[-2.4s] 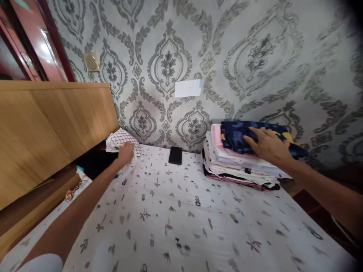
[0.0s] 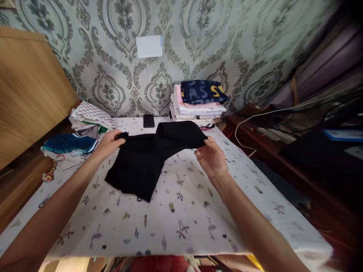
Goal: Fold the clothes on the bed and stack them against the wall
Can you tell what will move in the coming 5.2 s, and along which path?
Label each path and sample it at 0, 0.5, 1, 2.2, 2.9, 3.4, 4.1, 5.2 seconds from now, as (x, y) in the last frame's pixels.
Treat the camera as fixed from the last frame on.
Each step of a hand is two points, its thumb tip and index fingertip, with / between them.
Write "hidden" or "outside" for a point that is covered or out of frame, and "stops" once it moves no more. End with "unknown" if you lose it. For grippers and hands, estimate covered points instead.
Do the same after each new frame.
black T-shirt: (150, 155) (198, 165) (164, 130) (167, 171) (144, 189) (145, 177) (150, 182) (155, 177)
left hand: (126, 140)/(122, 140) (118, 114)/(110, 111) outside/(115, 28) unknown
right hand: (201, 140)/(205, 144) (294, 146)/(263, 154) unknown

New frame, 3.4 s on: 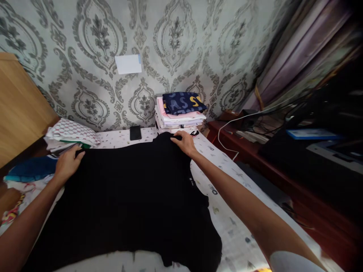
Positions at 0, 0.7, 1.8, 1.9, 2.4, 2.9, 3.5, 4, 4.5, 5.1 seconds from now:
black T-shirt: (130, 198) (136, 202) (139, 196) (135, 194) (133, 189) (133, 195) (142, 193) (137, 181) (132, 177) (136, 184)
left hand: (85, 151)/(85, 151) (139, 152)/(139, 149) (152, 144)/(157, 142) (155, 147)/(158, 141) (182, 223)/(190, 210) (168, 248)/(178, 222) (67, 237)/(87, 224) unknown
right hand: (171, 138)/(172, 137) (186, 152)/(184, 150) (188, 155)/(186, 148) (189, 156)/(188, 149) (214, 233)/(210, 214) (208, 234)/(203, 229) (210, 236)/(205, 229) (204, 189)/(200, 188) (197, 183)/(199, 177) (213, 193)/(214, 189)

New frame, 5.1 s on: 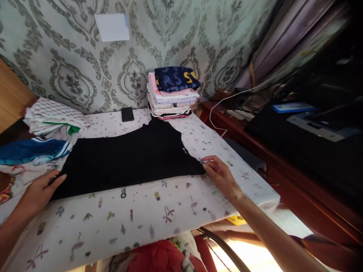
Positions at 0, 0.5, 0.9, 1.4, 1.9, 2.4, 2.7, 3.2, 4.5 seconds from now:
black T-shirt: (130, 160) (131, 165) (130, 167) (132, 169) (131, 170) (130, 170) (134, 171) (136, 171) (137, 169)
left hand: (63, 176)/(63, 176) (65, 182)/(66, 167) (89, 191)/(91, 173) (96, 144)/(95, 140) (75, 160)/(78, 160) (70, 163)/(76, 163) (53, 165)/(66, 161) (93, 159)/(88, 151) (73, 158)/(68, 157)
right hand: (202, 162)/(203, 160) (192, 165)/(189, 162) (166, 173)/(160, 163) (160, 127)/(163, 123) (177, 146)/(173, 148) (184, 157)/(174, 158) (167, 144)/(164, 142) (159, 149)/(157, 141) (60, 207)/(54, 204)

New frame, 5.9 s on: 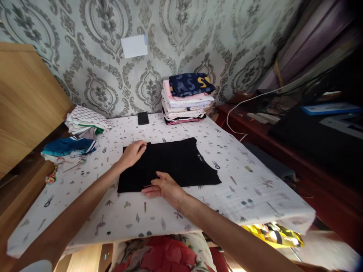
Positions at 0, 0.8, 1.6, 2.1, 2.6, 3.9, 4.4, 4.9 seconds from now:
left hand: (148, 147)/(148, 146) (139, 157)/(142, 147) (145, 144)/(146, 143) (149, 144)/(147, 145) (156, 138)/(155, 139) (137, 152)/(138, 145) (137, 145)/(136, 146) (136, 156)/(137, 149)
right hand: (149, 180)/(153, 172) (138, 157)/(141, 148) (156, 173)/(161, 179) (152, 179)/(154, 180) (163, 178)/(162, 176) (146, 154)/(149, 147) (145, 157)/(149, 147) (145, 158)/(148, 148)

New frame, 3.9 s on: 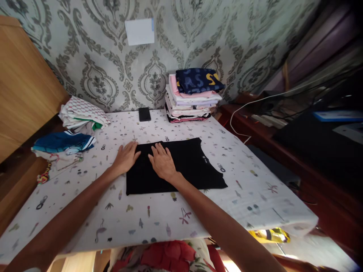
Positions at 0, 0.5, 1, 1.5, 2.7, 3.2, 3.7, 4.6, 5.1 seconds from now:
black T-shirt: (176, 165) (176, 164) (176, 165) (177, 165) (174, 165) (174, 166) (198, 165) stops
left hand: (139, 152)/(139, 143) (139, 144)/(138, 145) (139, 157)/(140, 149) (133, 188)/(145, 181) (127, 156)/(124, 155) (137, 148)/(130, 146) (189, 125)/(184, 122) (208, 160)/(210, 149) (231, 208)/(232, 181)
right hand: (149, 154)/(151, 147) (148, 157)/(151, 147) (148, 158)/(151, 147) (148, 158)/(151, 147) (130, 180)/(136, 171) (136, 188)/(132, 185) (208, 180)/(207, 177) (211, 157)/(201, 150) (177, 145)/(172, 140)

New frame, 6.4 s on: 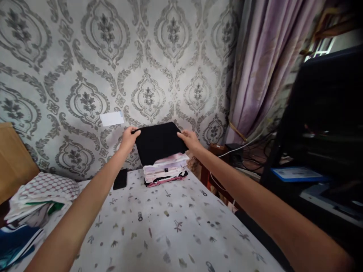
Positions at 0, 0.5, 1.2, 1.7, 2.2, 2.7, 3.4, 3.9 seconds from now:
teal and white garment: (18, 246) (18, 246) (18, 246) (18, 246) outside outside (98, 262) (89, 251)
left hand: (139, 132)/(138, 131) (156, 148)/(155, 143) (123, 234)/(133, 218) (40, 226)/(52, 218) (11, 217)/(10, 217) (12, 240)/(13, 242) (77, 243)/(84, 236) (58, 205)/(58, 204)
right hand: (174, 134)/(178, 139) (169, 139)/(169, 136) (156, 146)/(155, 141) (142, 173)/(139, 171) (113, 259)/(107, 258) (109, 258)/(105, 258) (117, 241)/(121, 249) (131, 210)/(137, 211)

